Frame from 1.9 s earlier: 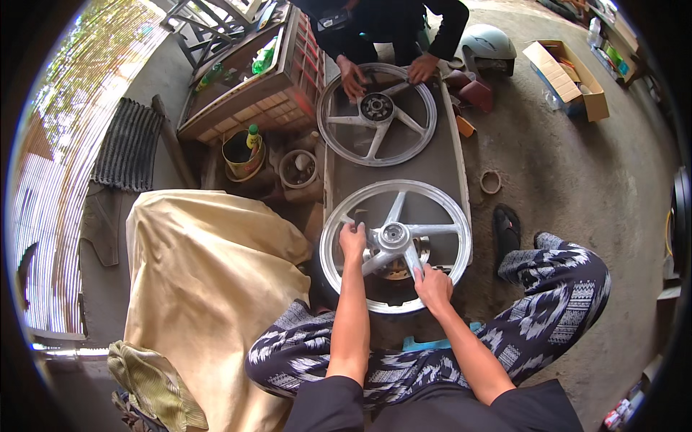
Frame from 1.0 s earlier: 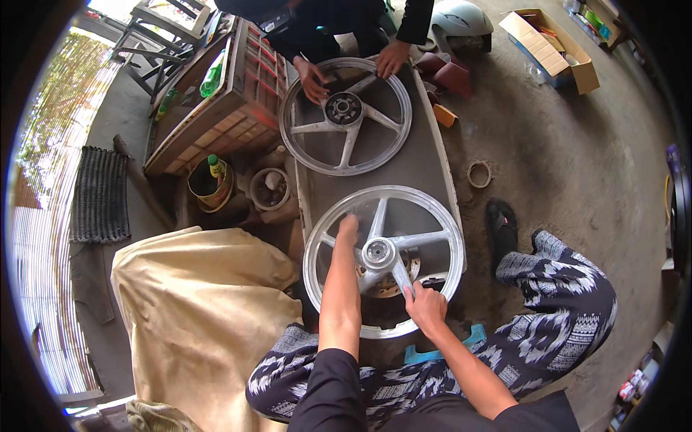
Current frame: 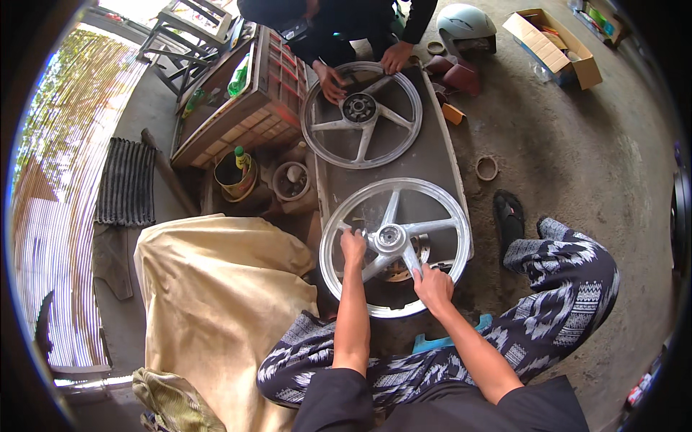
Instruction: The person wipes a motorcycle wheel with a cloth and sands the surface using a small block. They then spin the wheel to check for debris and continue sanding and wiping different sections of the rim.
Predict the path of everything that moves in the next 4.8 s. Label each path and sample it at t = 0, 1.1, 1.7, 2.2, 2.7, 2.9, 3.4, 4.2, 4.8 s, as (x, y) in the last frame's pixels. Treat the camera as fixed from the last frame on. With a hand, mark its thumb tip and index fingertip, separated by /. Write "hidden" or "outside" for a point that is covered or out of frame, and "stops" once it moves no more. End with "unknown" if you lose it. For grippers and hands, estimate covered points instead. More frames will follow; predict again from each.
small dark sandpaper piece: (358, 227) (366, 256) (368, 257) (370, 257) (370, 257) (368, 257) hidden hidden hidden
left hand: (358, 228)/(351, 228) (384, 264)/(373, 253) (388, 264)/(379, 256) (395, 259)/(383, 253) (396, 254)/(380, 249) (391, 251)/(377, 249) (388, 254)/(381, 250) (386, 241)/(378, 239) (384, 240)/(376, 233)
right hand: (415, 270)/(425, 274) (414, 268)/(423, 272) (416, 269)/(426, 273) (419, 269)/(429, 272) (418, 270)/(427, 274) (416, 274)/(425, 276) (407, 291)/(411, 289) (438, 248)/(449, 242) (430, 261)/(443, 259)

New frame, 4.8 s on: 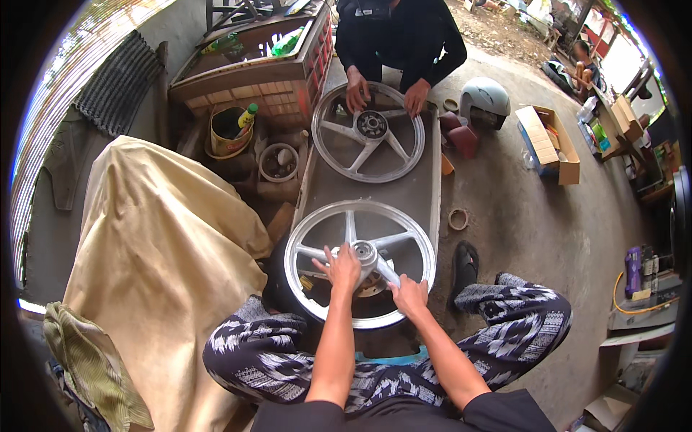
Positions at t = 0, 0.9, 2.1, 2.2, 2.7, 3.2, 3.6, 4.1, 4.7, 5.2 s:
left hand: (354, 251)/(346, 243) (355, 254)/(347, 248) (354, 258)/(349, 251) (354, 254)/(349, 248) (358, 258)/(352, 250) (355, 261)/(349, 251) (359, 269)/(352, 260) (335, 255)/(331, 246) (348, 268)/(341, 254) (350, 266)/(343, 254)

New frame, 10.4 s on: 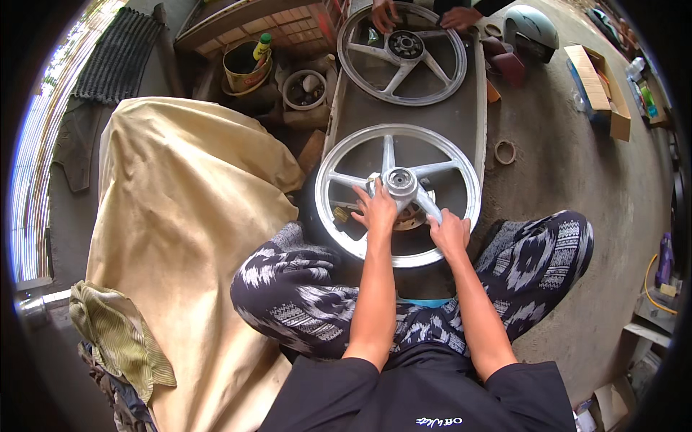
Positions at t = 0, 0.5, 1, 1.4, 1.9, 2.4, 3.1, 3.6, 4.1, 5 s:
small dark sandpaper piece: (373, 187) (382, 195) (377, 185) (382, 192) (373, 183) (380, 195) (384, 205) (372, 202) (387, 203) hidden
left hand: (390, 192)/(379, 182) (393, 194)/(384, 185) (389, 185)/(382, 178) (390, 190)/(384, 184) (387, 185)/(381, 177) (391, 195)/(384, 188) (401, 210)/(394, 209) (378, 201)/(379, 213) (405, 203)/(392, 202) (408, 206)/(390, 197)

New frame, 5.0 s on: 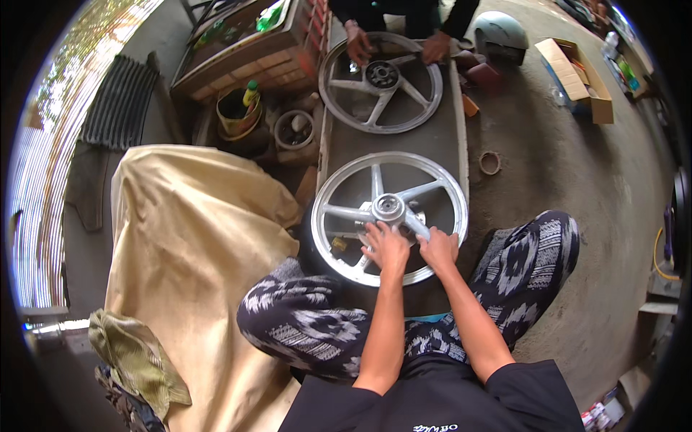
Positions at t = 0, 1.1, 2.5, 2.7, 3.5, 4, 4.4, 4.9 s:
small dark sandpaper piece: hidden (374, 222) (372, 220) (377, 223) (385, 215) (381, 214) (387, 209) (390, 204)
left hand: (395, 229)/(378, 222) (385, 225)/(374, 213) (382, 228)/(371, 214) (387, 234)/(376, 217) (396, 225)/(393, 215) (384, 217)/(376, 206) (389, 213)/(381, 209) (392, 211)/(382, 201)

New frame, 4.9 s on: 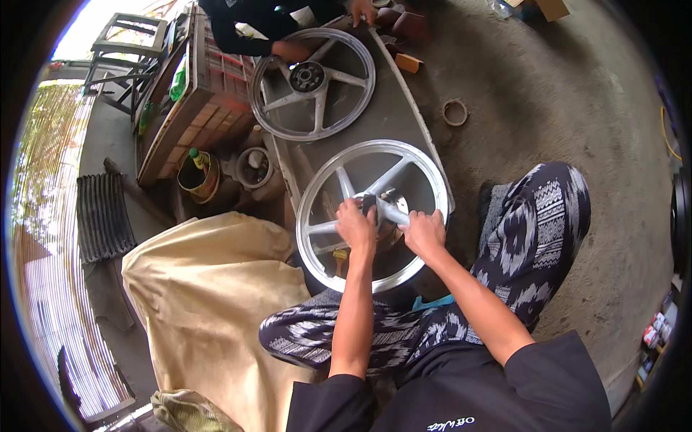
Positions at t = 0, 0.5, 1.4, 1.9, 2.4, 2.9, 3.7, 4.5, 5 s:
small dark sandpaper piece: (368, 203) (369, 203) (363, 198) (365, 210) (374, 217) (376, 211) (377, 207) (376, 203) (366, 198)
left hand: (372, 209)/(358, 204) (373, 211)/(363, 206) (373, 202)/(352, 195) (373, 217)/(339, 206) (380, 219)/(344, 207) (378, 217)/(344, 194) (380, 210)/(347, 196) (379, 205)/(348, 191) (376, 200)/(344, 187)

